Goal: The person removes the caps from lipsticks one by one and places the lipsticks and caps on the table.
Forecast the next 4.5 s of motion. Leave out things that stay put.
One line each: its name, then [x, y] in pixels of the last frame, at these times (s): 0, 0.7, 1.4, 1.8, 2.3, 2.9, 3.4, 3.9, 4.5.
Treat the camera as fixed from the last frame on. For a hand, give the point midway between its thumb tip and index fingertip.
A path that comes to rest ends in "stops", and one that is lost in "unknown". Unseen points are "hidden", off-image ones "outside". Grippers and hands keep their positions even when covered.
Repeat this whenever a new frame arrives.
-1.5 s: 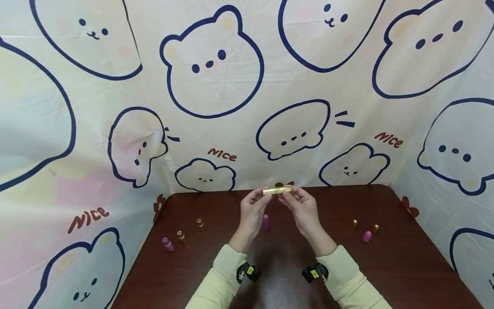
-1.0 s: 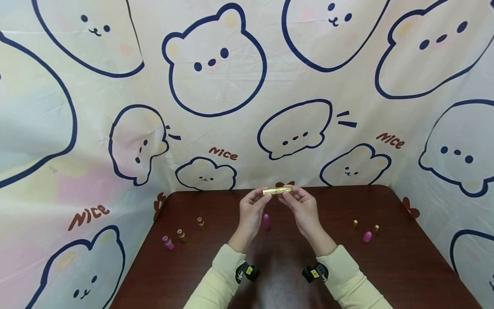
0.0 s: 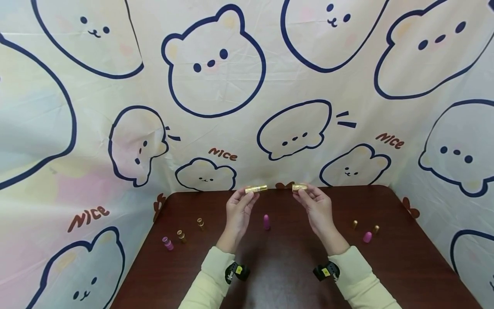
gold lipstick tube: [256, 189] [252, 192] [247, 195] [244, 198] [239, 202] [225, 206] [214, 209] [209, 218] [201, 225]
gold lipstick cap: [299, 187] [312, 190] [328, 195] [336, 198] [348, 205] [353, 215] [360, 218] [357, 223] [354, 227]
left hand: [247, 190] [243, 192] [241, 193] [238, 196] [233, 201] [221, 206] [210, 209] [204, 217] [198, 225]
right hand: [294, 187] [307, 190] [323, 194] [331, 198] [343, 203] [348, 214] [355, 218] [352, 225] [350, 229]

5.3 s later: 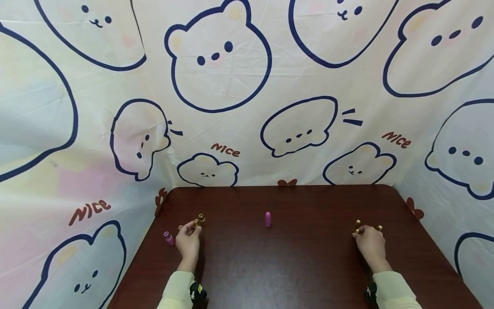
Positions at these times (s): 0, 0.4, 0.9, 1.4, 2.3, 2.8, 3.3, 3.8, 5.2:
right hand: [352, 233] [351, 234] [351, 235] [351, 235] [351, 235] [348, 222] [309, 212] [280, 214] [262, 219]

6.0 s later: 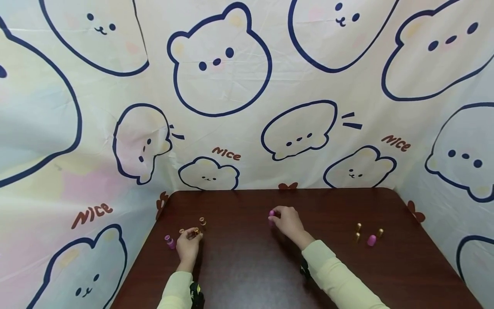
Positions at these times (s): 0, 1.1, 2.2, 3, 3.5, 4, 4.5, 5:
pink lipstick tube: [271, 221] [281, 203] [289, 192] [286, 190] [283, 190] stops
pink lipstick cap: [272, 214] [290, 196] [302, 190] [300, 188] [298, 188] [298, 189] stops
left hand: [194, 232] [199, 211] [243, 193] [267, 192] [275, 192] stops
right hand: [265, 216] [282, 198] [295, 190] [293, 187] [292, 187] [291, 189] stops

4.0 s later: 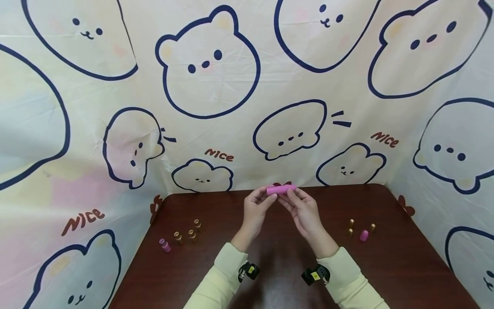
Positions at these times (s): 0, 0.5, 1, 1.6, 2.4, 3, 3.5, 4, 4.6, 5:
pink lipstick tube: [274, 191] [273, 191] [274, 192] [264, 191] [261, 194] [258, 196] [253, 197] [250, 202] [242, 210] [238, 214]
pink lipstick cap: [289, 188] [288, 190] [288, 191] [296, 187] [299, 190] [306, 196] [313, 202] [323, 207] [330, 213] [332, 216]
left hand: [269, 191] [270, 192] [270, 194] [258, 192] [254, 194] [250, 196] [246, 196] [244, 201] [238, 210] [234, 213]
right hand: [282, 188] [280, 190] [280, 190] [288, 187] [293, 190] [299, 195] [307, 201] [318, 207] [324, 212] [325, 216]

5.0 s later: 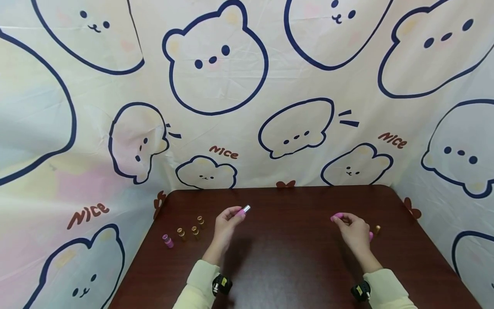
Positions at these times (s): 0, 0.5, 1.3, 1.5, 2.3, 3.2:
pink lipstick tube: [242, 212] [236, 216] [225, 217] [224, 219] [216, 226] [215, 229]
pink lipstick cap: [337, 216] [337, 221] [337, 225] [337, 225] [337, 231] [337, 233]
left hand: [238, 211] [233, 215] [223, 218] [220, 220] [213, 227] [211, 230]
right hand: [330, 216] [331, 221] [332, 227] [332, 228] [331, 235] [332, 237]

